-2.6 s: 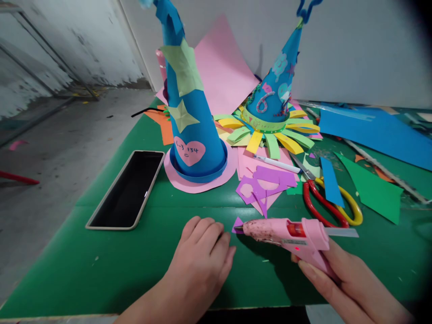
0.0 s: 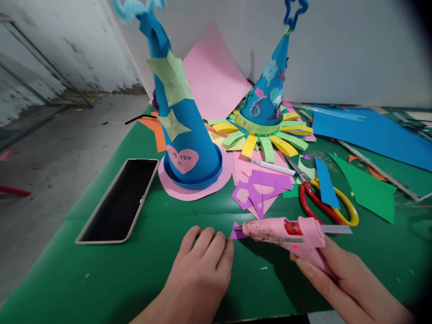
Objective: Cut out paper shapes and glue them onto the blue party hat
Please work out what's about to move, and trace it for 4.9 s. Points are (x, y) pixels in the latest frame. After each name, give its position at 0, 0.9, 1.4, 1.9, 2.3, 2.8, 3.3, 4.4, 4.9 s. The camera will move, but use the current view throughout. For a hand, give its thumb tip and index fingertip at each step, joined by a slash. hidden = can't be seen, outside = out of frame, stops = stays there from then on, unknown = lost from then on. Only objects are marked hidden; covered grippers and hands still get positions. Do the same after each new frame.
pink hot glue gun: (294, 235) (309, 242) (309, 244) (301, 243) (305, 240) (300, 233) (296, 232) (307, 238) (311, 242)
right hand: (301, 265)/(282, 231) (313, 274)/(295, 241) (315, 275)/(299, 240) (306, 274)/(290, 236) (310, 270)/(296, 240) (305, 265)/(294, 241) (303, 262)/(290, 234) (314, 271)/(301, 235) (318, 275)/(305, 235)

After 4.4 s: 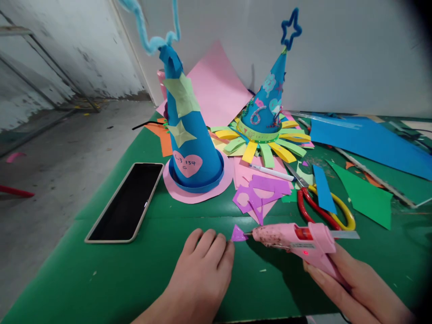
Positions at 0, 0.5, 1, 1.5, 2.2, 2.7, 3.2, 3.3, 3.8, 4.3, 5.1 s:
pink hot glue gun: (305, 241) (309, 245) (313, 221) (384, 194) (366, 188) stops
small purple paper triangle: (238, 235) (238, 235) (238, 235) (238, 235) (238, 235) (237, 236) (228, 273) (226, 287) (218, 315) (224, 323) (255, 225)
left hand: (230, 260)/(233, 247) (229, 259)/(233, 247) (231, 259)/(234, 247) (227, 259)/(235, 245) (228, 260)/(236, 247) (227, 261)/(234, 249) (217, 314)/(225, 294) outside/(220, 309) outside outside (197, 305)/(203, 313)
right hand: (312, 273)/(298, 238) (315, 278)/(303, 238) (319, 250)/(308, 246) (394, 208)/(390, 204) (275, 230)/(264, 224) (262, 249)/(246, 236) (268, 297)/(248, 281) (268, 303)/(247, 287) (268, 307)/(246, 289) outside/(235, 315) (268, 226)/(265, 234)

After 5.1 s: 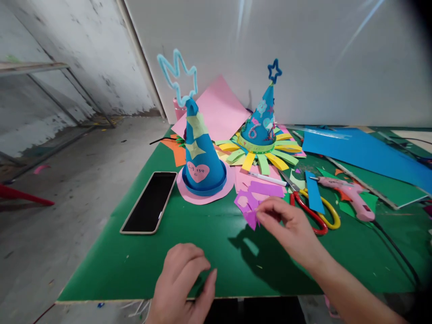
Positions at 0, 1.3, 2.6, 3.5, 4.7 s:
small purple paper triangle: (250, 219) (235, 204) (204, 201) (206, 185) (205, 184)
left hand: (207, 271)/(212, 274) (231, 205)/(227, 214) (198, 207)/(197, 216) (199, 189)/(200, 195) (195, 189)/(195, 192)
right hand: (259, 217)/(257, 222) (253, 205)/(244, 208) (191, 155)/(194, 124) (219, 185)/(216, 185) (214, 189)/(211, 191)

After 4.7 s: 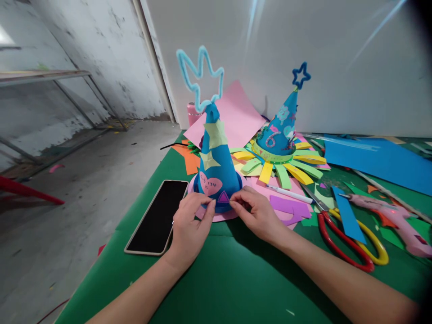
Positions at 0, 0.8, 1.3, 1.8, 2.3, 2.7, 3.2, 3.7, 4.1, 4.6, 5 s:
left hand: (213, 204)/(214, 208) (225, 197)/(203, 164) (224, 194)/(201, 163) (224, 194)/(201, 163) (223, 193)/(201, 163) (223, 194)/(201, 163) (227, 187)/(200, 159) (226, 187)/(199, 160) (226, 187)/(199, 160) (225, 194)/(198, 161) (222, 194)/(199, 159)
right hand: (234, 204)/(231, 207) (234, 200)/(231, 204) (234, 197)/(238, 189) (232, 193)/(237, 169) (228, 192)/(235, 169) (231, 194)/(236, 168) (230, 196)/(236, 169) (227, 194)/(236, 168) (230, 195)/(237, 168) (229, 196)/(237, 168) (232, 193)/(237, 168)

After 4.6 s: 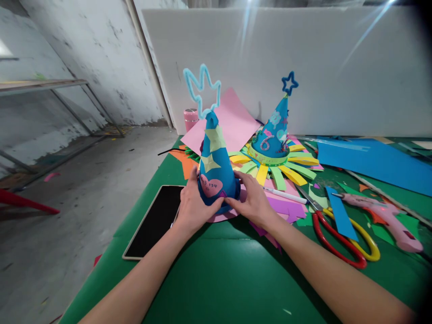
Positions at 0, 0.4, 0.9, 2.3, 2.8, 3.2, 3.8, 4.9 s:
blue party hat with pink brim: (216, 167) (215, 167) (215, 167) (219, 171) (219, 170) (219, 170) (221, 169) (223, 173)
right hand: (226, 199)/(233, 172) (228, 196)/(232, 172) (239, 182)/(239, 169) (235, 202)/(236, 181) (223, 177)/(229, 173) (254, 158)/(251, 167) (299, 118)/(312, 108) (236, 190)/(244, 163)

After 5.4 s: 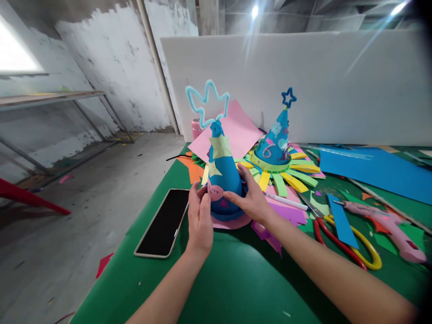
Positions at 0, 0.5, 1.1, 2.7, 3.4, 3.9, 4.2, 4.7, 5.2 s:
small purple paper triangle: (223, 203) (235, 201) (236, 199) hidden hidden hidden hidden hidden hidden
purple paper scrap: (290, 215) (290, 215) (290, 215) (290, 215) (290, 215) (290, 215) (291, 207) (287, 206) (287, 207)
left hand: (205, 195)/(199, 181) (222, 217)/(209, 193) (204, 188)/(209, 180) (223, 206)/(210, 183) (216, 207)/(209, 198) (231, 221)/(228, 237) (279, 253)/(283, 245) (286, 272)/(285, 251) (285, 271)/(285, 251)
right hand: (224, 194)/(236, 163) (240, 187)/(236, 163) (230, 207)/(241, 174) (243, 203)/(238, 177) (278, 187)/(274, 169) (375, 232)/(376, 221) (299, 215)/(291, 205) (289, 213)/(286, 208) (289, 216)/(285, 207)

